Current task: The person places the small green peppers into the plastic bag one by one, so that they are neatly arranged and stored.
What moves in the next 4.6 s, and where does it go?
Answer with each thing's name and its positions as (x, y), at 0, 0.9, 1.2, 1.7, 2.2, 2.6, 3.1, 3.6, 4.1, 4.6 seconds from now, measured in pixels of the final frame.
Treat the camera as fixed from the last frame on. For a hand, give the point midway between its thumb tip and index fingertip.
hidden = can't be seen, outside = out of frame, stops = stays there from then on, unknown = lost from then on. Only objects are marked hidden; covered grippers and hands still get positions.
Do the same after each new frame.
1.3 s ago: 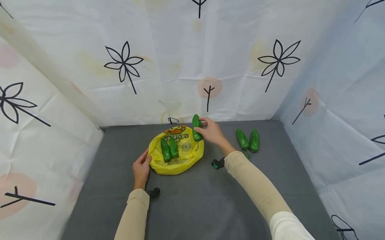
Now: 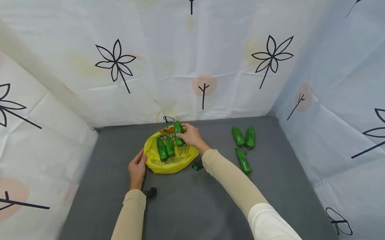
small green pepper: (179, 133) (174, 139) (173, 141) (174, 142) stops
right hand: (177, 130) (172, 136) (172, 138) (172, 140) (172, 136) (174, 133) (180, 132) (186, 131) (189, 130) (197, 129)

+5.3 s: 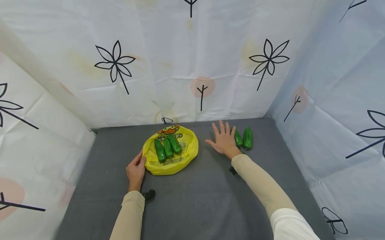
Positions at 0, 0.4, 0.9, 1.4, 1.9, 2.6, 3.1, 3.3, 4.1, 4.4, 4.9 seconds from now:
small green pepper: (238, 139) (238, 139) (238, 139) (238, 139) (236, 138) (234, 136) (233, 127) (231, 125) (226, 125) (222, 124) (216, 124)
right hand: (209, 132) (217, 134) (224, 135) (230, 136) (234, 135) (232, 134) (231, 126) (230, 124) (224, 123) (220, 123) (215, 123)

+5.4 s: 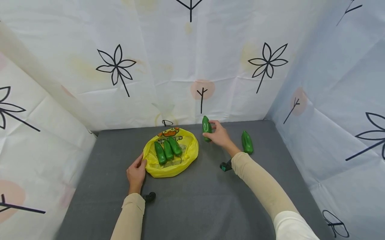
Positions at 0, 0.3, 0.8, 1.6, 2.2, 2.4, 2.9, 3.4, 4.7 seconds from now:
small green pepper: (207, 129) (202, 128) (196, 129) (185, 134) (184, 139) (183, 140) (183, 143) stops
right hand: (205, 127) (200, 127) (194, 128) (182, 134) (182, 139) stops

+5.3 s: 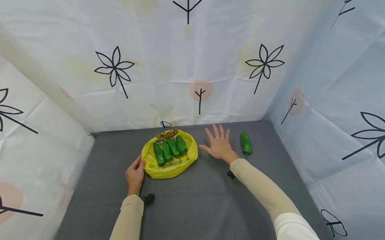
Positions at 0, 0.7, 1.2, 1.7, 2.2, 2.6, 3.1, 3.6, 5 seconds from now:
small green pepper: (246, 143) (246, 143) (246, 143) (246, 143) (246, 143) (244, 142) (242, 139) (239, 135) (222, 130)
right hand: (202, 137) (216, 136) (224, 138) (232, 139) (239, 140) (242, 139) (242, 137) (239, 132) (222, 126)

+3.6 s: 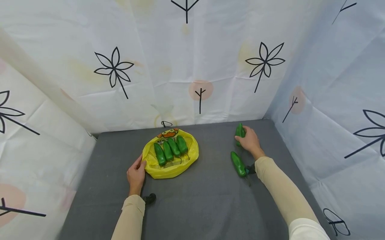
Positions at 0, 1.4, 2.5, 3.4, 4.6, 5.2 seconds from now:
small green pepper: (240, 134) (222, 130) (204, 132) (187, 136) (173, 141) (169, 143)
right hand: (240, 131) (222, 125) (202, 129) (186, 132) (171, 138) (168, 141)

